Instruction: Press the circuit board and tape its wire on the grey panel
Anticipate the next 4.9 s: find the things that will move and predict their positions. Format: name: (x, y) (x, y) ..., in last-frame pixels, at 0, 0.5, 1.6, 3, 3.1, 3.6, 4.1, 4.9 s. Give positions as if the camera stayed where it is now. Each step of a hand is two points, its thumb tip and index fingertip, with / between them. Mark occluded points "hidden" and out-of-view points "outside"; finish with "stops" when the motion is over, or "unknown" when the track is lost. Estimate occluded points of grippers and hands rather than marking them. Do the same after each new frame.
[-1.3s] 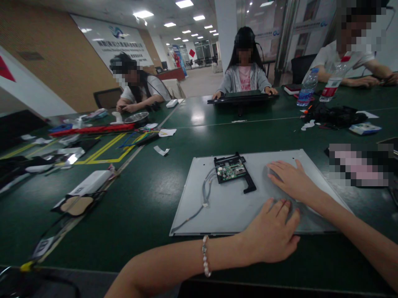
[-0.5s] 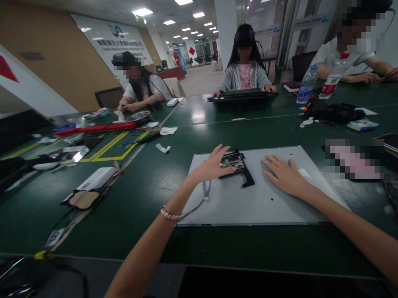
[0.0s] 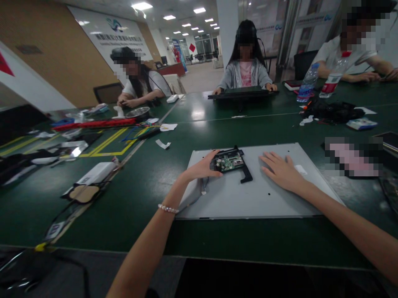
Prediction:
green circuit board in black bracket with wire: (229, 161) (239, 166) (245, 172) stops
long white tape strip: (162, 144) (162, 144) (162, 144) (157, 141) (158, 142) (158, 141) (208, 151) (219, 156)
short white tape piece: (168, 145) (168, 145) (168, 145) (168, 144) (168, 144) (166, 143) (182, 150) (216, 167)
left hand: (221, 176)/(221, 149) (230, 181)/(228, 153) (235, 187)/(236, 155) (173, 146)/(169, 139) (171, 146)/(168, 143) (165, 146)/(167, 146) (204, 154)/(209, 154) (218, 167)/(225, 167)
right hand: (264, 168)/(260, 158) (263, 167)/(259, 157) (254, 180)/(251, 157) stops

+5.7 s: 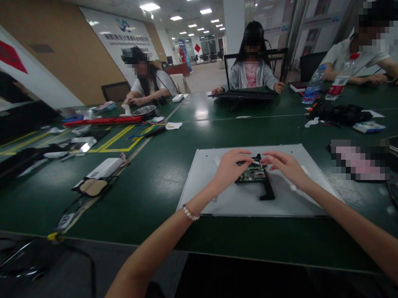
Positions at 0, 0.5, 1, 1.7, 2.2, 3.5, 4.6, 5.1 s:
long white tape strip: (222, 160) (220, 163) (220, 163) (220, 163) hidden (225, 179) (222, 181) (219, 176)
short white tape piece: (255, 156) (269, 161) (268, 169) (268, 170) stops
left hand: (249, 162)/(255, 163) (253, 164)/(263, 163) (260, 171)/(265, 164) (266, 180)/(269, 174) (244, 153)/(245, 148) (219, 169)/(222, 170) (218, 171)/(222, 169) (215, 172)/(220, 172)
right hand: (268, 158)/(262, 155) (271, 160)/(271, 161) (269, 167)/(270, 167) (270, 171)/(268, 170) (272, 166)/(271, 167) (255, 181)/(246, 177) (241, 194)/(228, 184) (227, 187)/(221, 188)

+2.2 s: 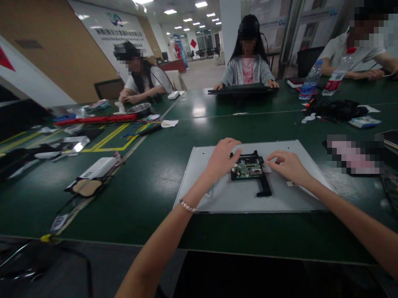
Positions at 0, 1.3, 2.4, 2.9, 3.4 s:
long white tape strip: hidden (222, 176) (219, 178) (215, 174) (214, 175)
left hand: (240, 150)/(241, 145) (215, 167)/(218, 168) (214, 169)/(219, 166) (212, 170)/(217, 170) (210, 169)/(215, 167)
right hand: (269, 162)/(267, 164) (251, 179)/(243, 174) (238, 191)/(225, 182) (223, 184)/(217, 186) (222, 190)/(214, 187)

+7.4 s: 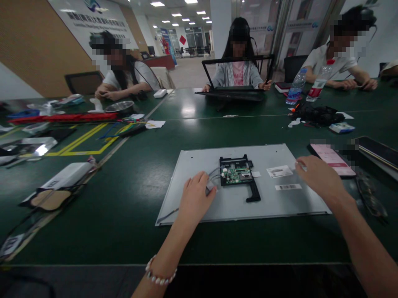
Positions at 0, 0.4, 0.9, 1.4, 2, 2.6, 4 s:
grey rectangular panel: (238, 180) (238, 180) (238, 180) (236, 181) (223, 181) (220, 186) (161, 174)
long white tape strip: (210, 185) (124, 172) stops
left hand: (213, 187)/(211, 181) (206, 181)/(205, 173) (204, 179)/(203, 172) (249, 208)/(250, 192) (264, 219)/(267, 202) (265, 224)/(266, 205) (261, 222)/(259, 197)
right hand: (297, 165)/(297, 164) (303, 170)/(306, 175) (300, 171)/(304, 175) (297, 171)/(302, 176) (285, 175)/(287, 173) (277, 206)/(263, 186) (199, 193)/(197, 178)

